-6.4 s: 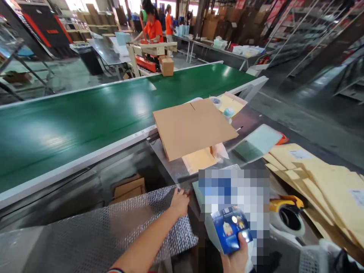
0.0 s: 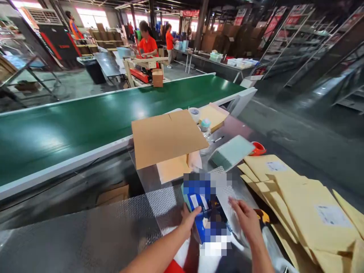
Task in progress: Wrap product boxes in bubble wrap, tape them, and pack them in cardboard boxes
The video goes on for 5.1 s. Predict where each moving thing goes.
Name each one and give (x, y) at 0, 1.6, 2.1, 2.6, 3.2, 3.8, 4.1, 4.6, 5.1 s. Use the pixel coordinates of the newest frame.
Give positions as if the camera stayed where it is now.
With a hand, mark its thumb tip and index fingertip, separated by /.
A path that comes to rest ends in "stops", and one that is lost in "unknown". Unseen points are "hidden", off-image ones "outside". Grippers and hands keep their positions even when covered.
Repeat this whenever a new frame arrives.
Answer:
blue and mint product box: hidden hidden (193, 208) (191, 209) (193, 207) (202, 203) (202, 207) (185, 207) (184, 208)
long bubble wrap sheet: (108, 231) (108, 231) (108, 231) (108, 231) (61, 240) (65, 235) (62, 232) (50, 228) (50, 229)

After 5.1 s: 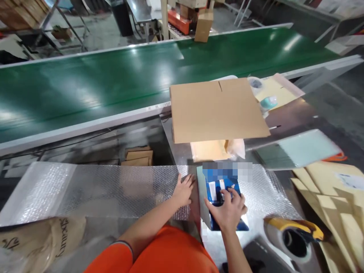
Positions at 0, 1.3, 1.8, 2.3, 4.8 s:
long bubble wrap sheet: (105, 193) (231, 243) (207, 272) outside outside
left hand: (192, 201)/(197, 182) (207, 187)/(198, 176) unknown
right hand: (209, 195)/(220, 192) (278, 187)/(280, 186) unknown

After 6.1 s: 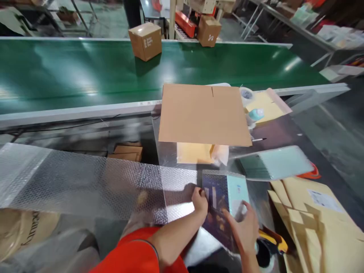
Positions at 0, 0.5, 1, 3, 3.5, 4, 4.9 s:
blue and mint product box: (224, 206) (226, 205) (222, 205) (237, 212) (216, 208) (207, 205) (185, 199)
long bubble wrap sheet: (102, 186) (101, 186) (91, 188) (106, 183) (94, 183) (80, 184) (83, 181)
left hand: (201, 192)/(204, 191) (202, 186)/(199, 188) (212, 193)/(204, 186) (228, 196)/(222, 188) (198, 192)/(196, 190) (202, 199)/(200, 195) (172, 195)/(166, 185)
right hand: (226, 206)/(243, 201) (217, 205)/(238, 201) (209, 204)/(231, 200) (244, 208)/(246, 202) (215, 210)/(229, 197) (196, 207)/(207, 194) (174, 204)/(192, 192)

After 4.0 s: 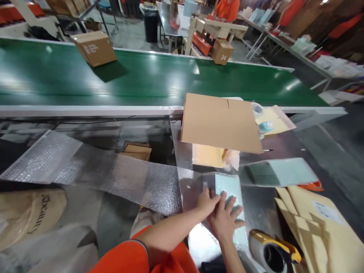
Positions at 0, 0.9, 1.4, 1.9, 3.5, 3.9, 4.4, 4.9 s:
blue and mint product box: (225, 203) (204, 196) (228, 203) (237, 204) (241, 216) (224, 208) (214, 201) (217, 209)
long bubble wrap sheet: (111, 173) (116, 170) (118, 179) (134, 167) (141, 179) (152, 180) (174, 193) (190, 200)
left hand: (221, 197)/(217, 193) (194, 190)/(184, 183) (220, 192)/(207, 186) (230, 191)/(225, 190) (236, 208)/(226, 192) (212, 200)/(208, 195) (198, 193)/(198, 192) (210, 202)/(198, 188)
right hand: (214, 204)/(224, 193) (196, 198)/(210, 191) (227, 197)/(244, 200) (245, 206)/(252, 203) (250, 212)/(251, 203) (227, 209)/(236, 198) (202, 200)/(214, 194) unknown

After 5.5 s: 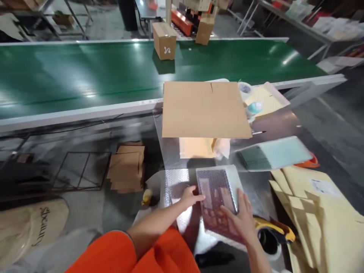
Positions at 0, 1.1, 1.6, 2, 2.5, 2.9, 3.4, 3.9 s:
blue and mint product box: (221, 203) (207, 200) (211, 205) stops
black cutting knife: hidden hidden hidden (203, 271) (178, 184) (177, 179) (182, 257) (231, 268)
left hand: (206, 197)/(203, 191) (162, 214)/(169, 208) (164, 196)/(178, 188) (171, 191)/(181, 181) (168, 186)/(175, 172) (166, 183)/(173, 172) (166, 183)/(172, 172) (170, 178)/(168, 178)
right hand: (223, 202)/(238, 190) (201, 205)/(216, 196) unknown

